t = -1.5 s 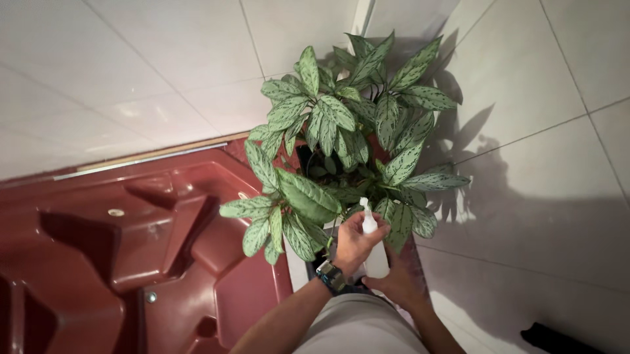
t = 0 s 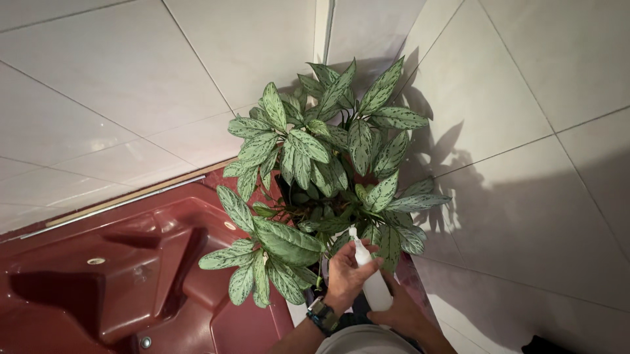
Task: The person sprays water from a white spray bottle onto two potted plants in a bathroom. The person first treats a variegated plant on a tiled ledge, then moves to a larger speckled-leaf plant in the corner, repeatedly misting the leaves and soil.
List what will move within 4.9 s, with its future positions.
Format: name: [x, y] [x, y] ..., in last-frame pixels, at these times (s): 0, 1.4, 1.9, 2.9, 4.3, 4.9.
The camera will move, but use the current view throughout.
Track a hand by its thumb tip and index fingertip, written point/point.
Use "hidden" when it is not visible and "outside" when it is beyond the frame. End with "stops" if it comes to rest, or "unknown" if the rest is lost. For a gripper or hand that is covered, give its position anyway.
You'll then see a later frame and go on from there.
white spray bottle: [372, 278] [399, 260] [419, 238] [437, 182] [459, 254] [449, 258]
left hand: [378, 263]/[370, 245] [404, 243]/[401, 230] [432, 225]/[425, 196] [452, 168]/[424, 151] [464, 236]/[459, 225] [453, 237]/[441, 234]
right hand: [372, 318]/[380, 269] [398, 297]/[401, 247] [408, 273]/[418, 238] [437, 215]/[427, 189] [469, 282]/[453, 258] [458, 285]/[444, 256]

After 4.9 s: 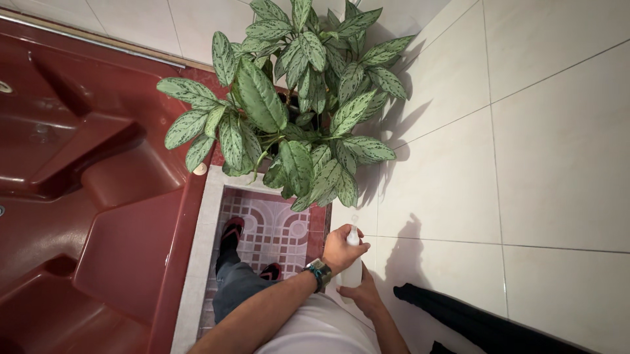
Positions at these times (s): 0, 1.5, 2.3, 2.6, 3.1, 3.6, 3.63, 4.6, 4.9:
white spray bottle: [351, 262] [343, 209] [291, 185] [270, 170] [250, 109] [246, 82] [247, 81] [247, 70] [249, 72]
left hand: [369, 245]/[362, 237] [358, 195]/[356, 184] [302, 167]/[299, 151] [278, 150]/[276, 136] [252, 82]/[248, 66] [249, 53]/[246, 44] [250, 53]/[247, 44] [251, 40]/[251, 35] [254, 42]/[253, 36]
right hand: [339, 290]/[348, 261] [329, 241]/[336, 215] [282, 223]/[294, 190] [262, 208]/[277, 174] [246, 150]/[262, 116] [245, 120]/[256, 90] [244, 119]/[256, 89] [243, 108]/[257, 83] [244, 109]/[257, 84]

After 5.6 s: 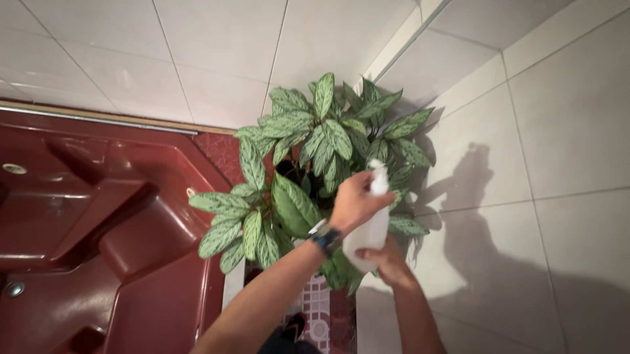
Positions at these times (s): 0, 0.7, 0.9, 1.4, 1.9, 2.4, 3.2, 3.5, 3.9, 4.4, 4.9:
white spray bottle: [370, 224] [383, 190] [382, 187] [387, 185] [386, 184] [384, 184] [388, 215] [399, 230] [427, 274] [429, 301] [441, 309]
left hand: [393, 197]/[382, 181] [398, 158]/[385, 161] [398, 153]/[385, 155] [400, 152]/[388, 155] [399, 151]/[388, 155] [398, 151]/[385, 154] [411, 191]/[400, 177] [425, 210]/[417, 200] [458, 261]/[453, 244] [466, 291]/[458, 276] [476, 300]/[466, 280]
right hand: [360, 251]/[357, 233] [380, 211]/[372, 202] [380, 208]/[371, 201] [384, 207]/[376, 197] [384, 207]/[375, 198] [380, 208]/[373, 197] [376, 241]/[375, 222] [386, 253]/[384, 238] [406, 294]/[405, 276] [405, 320]/[409, 300] [414, 324]/[416, 308]

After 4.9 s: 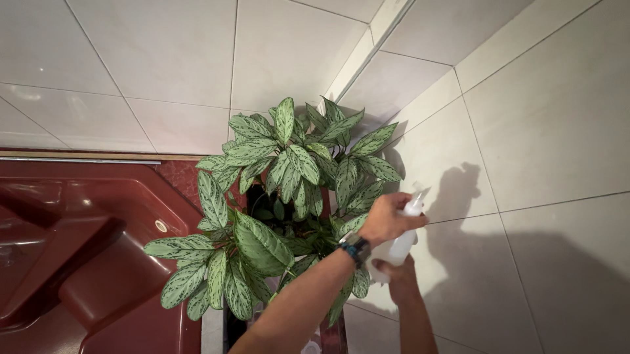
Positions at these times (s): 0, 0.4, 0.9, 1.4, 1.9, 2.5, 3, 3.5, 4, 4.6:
white spray bottle: [399, 241] [394, 262] [398, 298] [395, 308] [388, 317] [361, 329] [331, 343] [319, 347] [320, 352] outside
left hand: [425, 222]/[417, 207] [418, 242]/[406, 232] [422, 283]/[413, 269] [421, 298]/[413, 282] [416, 309]/[409, 293] [386, 331]/[382, 309] [354, 338]/[346, 313] [338, 349]/[331, 316] [339, 348]/[331, 319] outside/[351, 326]
right hand: [378, 263]/[379, 248] [377, 287]/[379, 269] [376, 328]/[380, 310] [375, 344]/[380, 312] outside/[375, 311] outside/[351, 318] outside/[337, 314] outside/[315, 328] outside/[314, 339] outside/[328, 332]

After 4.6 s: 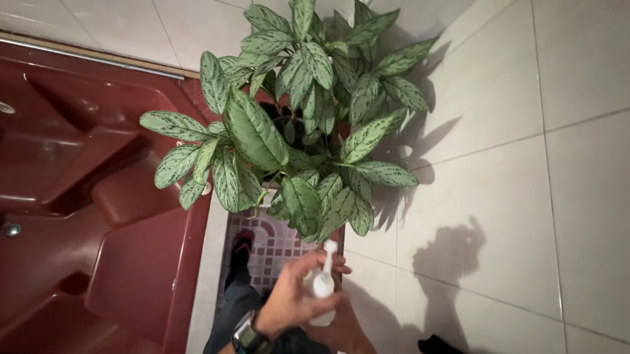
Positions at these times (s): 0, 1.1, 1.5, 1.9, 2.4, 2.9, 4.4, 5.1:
white spray bottle: [321, 295] [257, 219] [241, 215] [242, 210] [243, 211] [239, 212] [306, 247] [308, 249]
left hand: [346, 299]/[345, 263] [274, 232]/[253, 203] [257, 229]/[237, 206] [251, 227]/[235, 203] [252, 234]/[227, 201] [248, 231]/[229, 206] [331, 284]/[303, 248] [326, 287]/[308, 251]
right hand: [306, 327]/[320, 271] [243, 203]/[248, 205] [236, 197]/[235, 198] [240, 190]/[238, 193] [247, 194]/[252, 198] [240, 192]/[246, 194] [305, 198]/[313, 207] [317, 198]/[320, 217]

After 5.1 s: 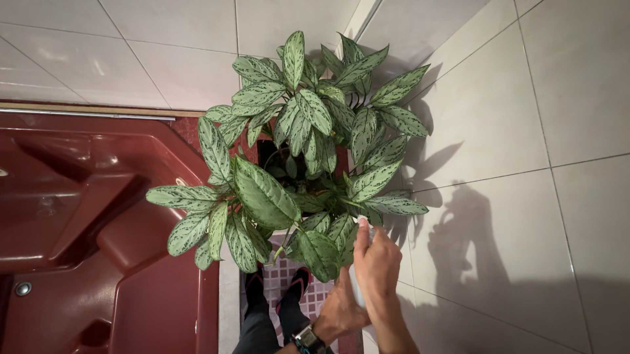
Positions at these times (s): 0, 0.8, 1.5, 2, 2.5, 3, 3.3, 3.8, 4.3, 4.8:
white spray bottle: [358, 272] [355, 266] [359, 267] [360, 272] [363, 276] [368, 280] [392, 286] [421, 290] [442, 287] [444, 265]
left hand: [382, 309]/[354, 271] [380, 307]/[353, 266] [378, 306]/[353, 263] [388, 313]/[348, 265] [392, 316]/[361, 271] [397, 322]/[366, 282] [414, 336]/[377, 285] [434, 341]/[398, 282] [456, 334]/[419, 276] [468, 311]/[415, 261]
right hand: [362, 222]/[366, 238] [352, 223]/[358, 230] [361, 228]/[372, 227] [362, 235]/[370, 234] [365, 237]/[376, 235] [369, 240]/[378, 241] [400, 245]/[400, 251] [432, 245]/[430, 251] [453, 238]/[451, 247] [438, 215]/[434, 229]

